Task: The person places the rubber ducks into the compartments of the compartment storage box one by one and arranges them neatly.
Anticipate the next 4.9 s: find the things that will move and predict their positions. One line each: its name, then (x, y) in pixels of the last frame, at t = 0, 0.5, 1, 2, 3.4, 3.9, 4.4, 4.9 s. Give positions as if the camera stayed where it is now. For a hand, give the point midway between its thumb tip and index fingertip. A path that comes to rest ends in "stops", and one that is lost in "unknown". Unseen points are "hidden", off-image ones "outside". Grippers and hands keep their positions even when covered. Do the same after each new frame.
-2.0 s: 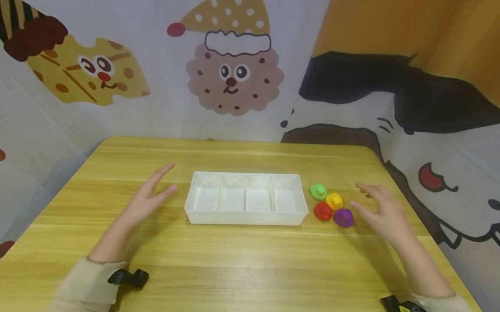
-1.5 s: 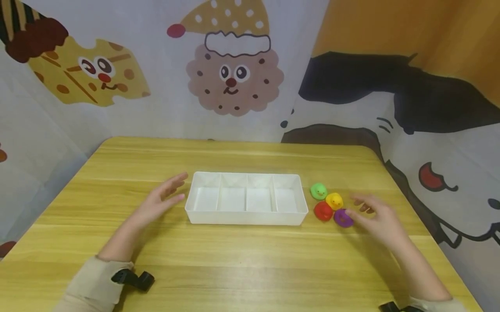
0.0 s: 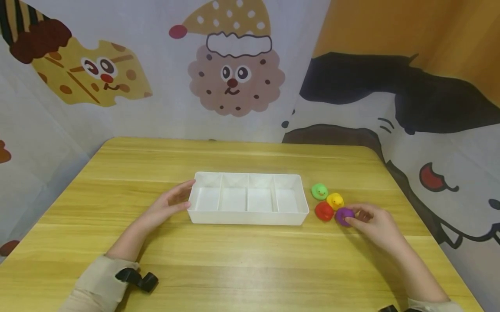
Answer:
purple rubber duck: (345, 217) (342, 210) (328, 199) (281, 187) (223, 185) (213, 185) (209, 187) (208, 189)
right hand: (348, 215) (346, 210) (333, 199) (283, 188) (222, 185) (211, 184) (207, 186) (206, 188)

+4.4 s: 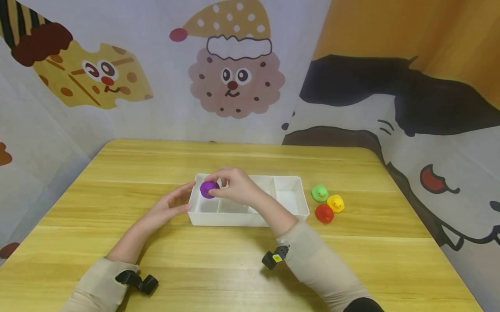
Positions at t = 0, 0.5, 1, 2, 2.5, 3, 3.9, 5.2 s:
purple rubber duck: (209, 189) (208, 191) (209, 193) (209, 200) stops
right hand: (207, 188) (206, 190) (206, 192) (205, 198) (205, 199) (206, 195) (214, 186) (286, 198)

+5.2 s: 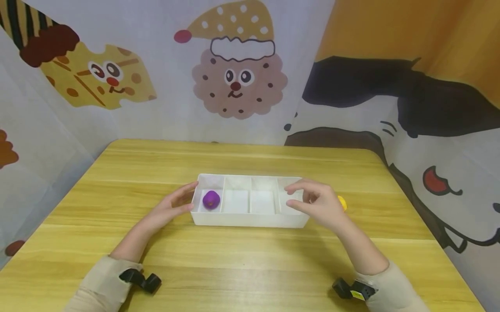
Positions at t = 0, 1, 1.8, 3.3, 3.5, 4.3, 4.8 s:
red rubber duck: (326, 214) (326, 214) (326, 215) (327, 209) (327, 206) (310, 195) (288, 190)
right hand: (288, 198) (331, 210) (331, 214) (332, 210) (331, 207) (315, 195) (292, 191)

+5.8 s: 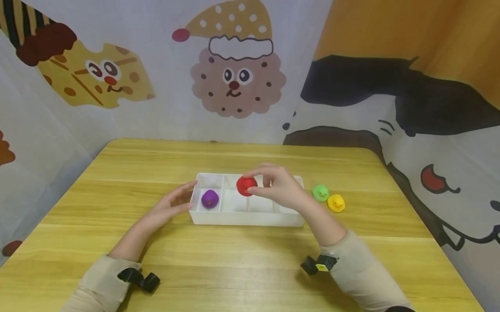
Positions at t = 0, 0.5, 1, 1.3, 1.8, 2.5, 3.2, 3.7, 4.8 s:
red rubber duck: (247, 185) (238, 187) (237, 191) (237, 192) (237, 197) stops
right hand: (247, 185) (239, 186) (236, 190) (235, 191) (235, 195) (234, 198) (237, 194) (244, 188) (292, 192)

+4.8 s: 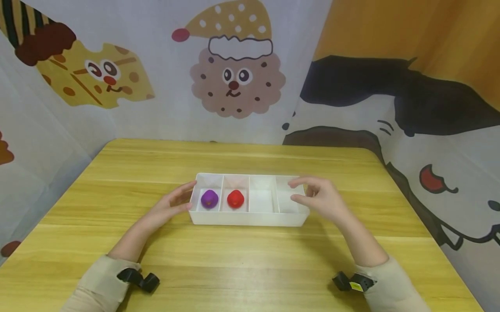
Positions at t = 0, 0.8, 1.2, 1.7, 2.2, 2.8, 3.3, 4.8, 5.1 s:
yellow rubber duck: (335, 203) (335, 203) (335, 203) (335, 202) (335, 203) (335, 203) (338, 200) (311, 189) (298, 188)
right hand: (292, 192) (328, 199) (336, 199) (340, 200) (340, 201) (340, 202) (343, 199) (316, 189) (302, 189)

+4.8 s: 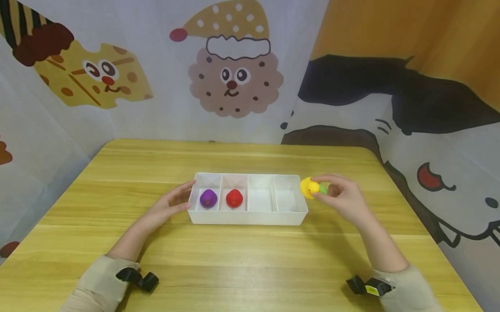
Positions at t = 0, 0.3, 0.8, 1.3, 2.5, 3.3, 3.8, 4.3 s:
yellow rubber duck: (309, 187) (296, 186) (276, 187) (265, 191) (261, 197) stops
right hand: (315, 188) (301, 188) (278, 189) (267, 192) (262, 196) (261, 199) (265, 192) (283, 186)

